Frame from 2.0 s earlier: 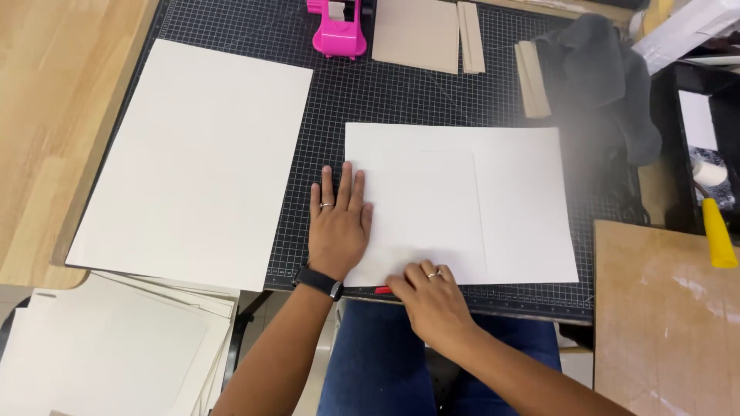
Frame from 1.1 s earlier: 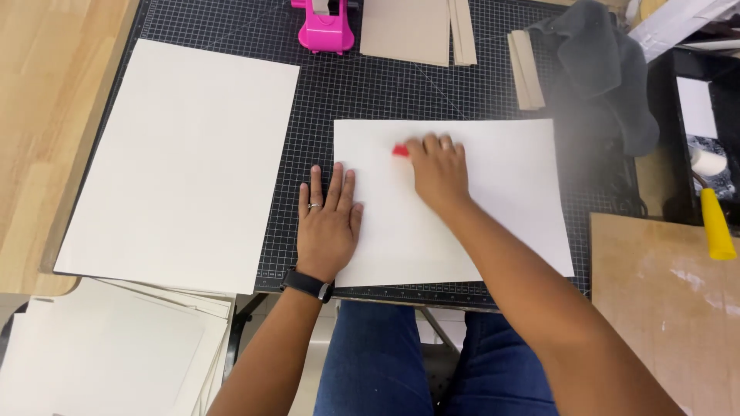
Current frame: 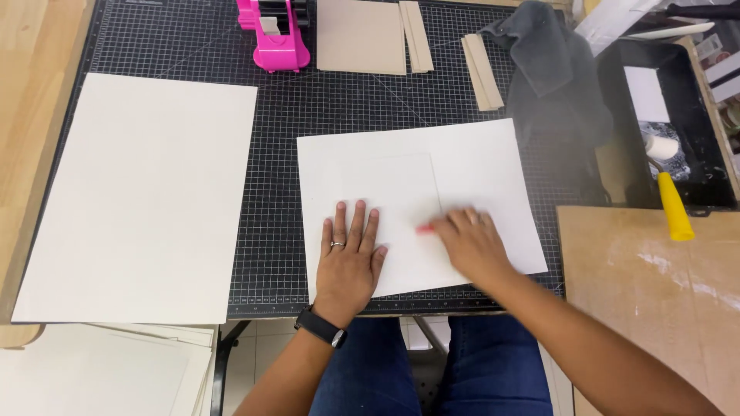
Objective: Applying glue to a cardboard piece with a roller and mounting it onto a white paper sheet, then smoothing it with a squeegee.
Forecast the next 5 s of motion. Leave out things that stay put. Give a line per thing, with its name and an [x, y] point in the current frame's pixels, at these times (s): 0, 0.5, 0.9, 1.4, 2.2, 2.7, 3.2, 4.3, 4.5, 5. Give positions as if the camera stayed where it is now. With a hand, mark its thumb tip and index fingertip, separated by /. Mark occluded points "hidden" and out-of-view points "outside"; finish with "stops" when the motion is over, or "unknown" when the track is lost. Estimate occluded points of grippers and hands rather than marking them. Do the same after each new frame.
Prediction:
red plastic squeegee: [439, 228] [415, 162] [418, 169] [415, 192] [468, 279] [455, 192] [431, 172] [361, 170] [400, 196] [373, 169]
white paper sheet with cardboard backing: [417, 208] [417, 208] [417, 208] [413, 230] [412, 273] [412, 261] stops
left hand: [385, 249]/[376, 211] [386, 291]/[369, 234] [369, 288]/[348, 228] [377, 319]/[372, 287] [336, 234]/[294, 191] [428, 260]/[414, 220] [396, 245]/[375, 204] [387, 311]/[375, 271] [384, 314]/[370, 274] [379, 317]/[364, 275]
right hand: [442, 233]/[435, 229] [413, 163]/[410, 153] [420, 174]/[419, 162] [413, 195]/[415, 191] [467, 287]/[465, 274] [455, 198]/[450, 189] [431, 181]/[427, 171] [361, 173]/[358, 168] [409, 209]/[391, 195] [375, 183]/[366, 170]

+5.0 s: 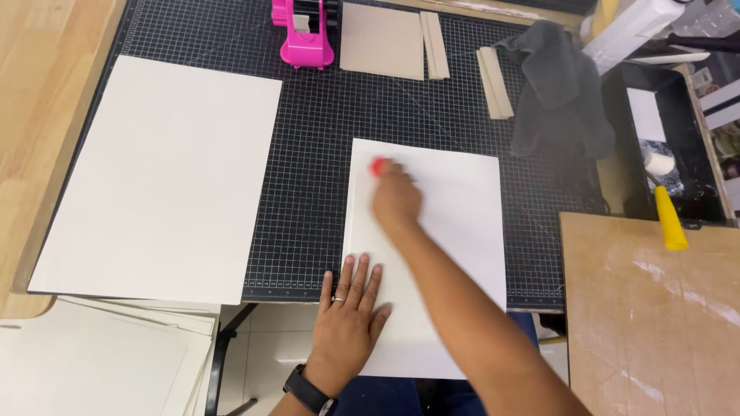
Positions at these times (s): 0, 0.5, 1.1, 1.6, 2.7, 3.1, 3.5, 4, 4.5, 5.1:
red plastic squeegee: [387, 169] [471, 258] [481, 224] [480, 260] [441, 209] [390, 239] [377, 266] [365, 256] [384, 278] [551, 233]
left hand: [391, 307]/[379, 266] [428, 321]/[422, 278] [445, 327]/[443, 286] [444, 328]/[443, 285] [434, 332]/[433, 292] [404, 337]/[401, 293] [394, 337]/[384, 295] [390, 339]/[382, 299] [382, 341]/[381, 303] [309, 321]/[317, 322]
right hand: [389, 182]/[380, 169] [473, 264]/[467, 256] [486, 228]/[472, 224] [483, 262]/[471, 256] [447, 213]/[431, 203] [393, 246]/[378, 237] [378, 268]/[372, 263] [375, 267]/[363, 253] [388, 286]/[374, 277] [438, 218]/[443, 188]

